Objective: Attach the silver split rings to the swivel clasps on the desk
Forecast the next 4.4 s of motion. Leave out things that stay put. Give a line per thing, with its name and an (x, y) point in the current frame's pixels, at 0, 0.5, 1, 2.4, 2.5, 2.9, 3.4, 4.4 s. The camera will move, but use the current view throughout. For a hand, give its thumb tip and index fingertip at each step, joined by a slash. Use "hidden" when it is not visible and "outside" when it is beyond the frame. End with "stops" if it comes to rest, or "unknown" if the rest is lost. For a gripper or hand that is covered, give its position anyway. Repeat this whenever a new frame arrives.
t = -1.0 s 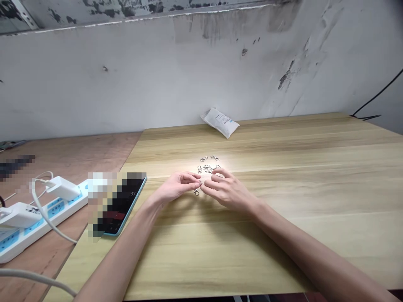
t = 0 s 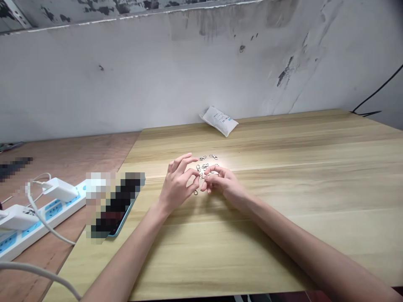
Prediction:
silver swivel clasp with ring: (196, 191) (196, 191) (196, 191) (196, 191) (196, 190) (198, 181) (202, 184) (202, 182)
left hand: (196, 176)/(199, 178) (197, 176)/(197, 179) (195, 175)/(196, 177) (187, 181)/(187, 182) (194, 184)/(192, 183) (199, 179)/(199, 183) (202, 176)/(202, 178) (202, 182)/(202, 185)
right hand: (205, 177)/(206, 175) (208, 173)/(207, 167) (205, 179)/(206, 184) (211, 179)/(211, 183) (211, 179)/(211, 183) (208, 180)/(206, 182) (203, 179)/(200, 187) (206, 180)/(205, 184)

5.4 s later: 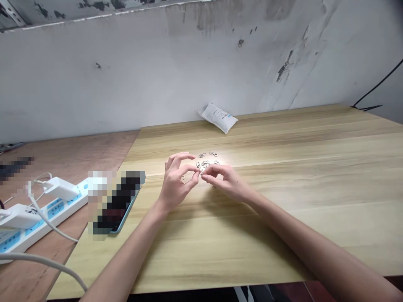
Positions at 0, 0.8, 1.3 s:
silver swivel clasp with ring: (199, 174) (182, 181) hidden
silver swivel clasp with ring: (204, 178) (216, 182) (216, 188)
left hand: (197, 172)/(199, 174) (179, 180)/(179, 183) (193, 177)/(196, 172)
right hand: (204, 176)/(205, 181) (210, 181)/(209, 184) (209, 169)/(209, 169)

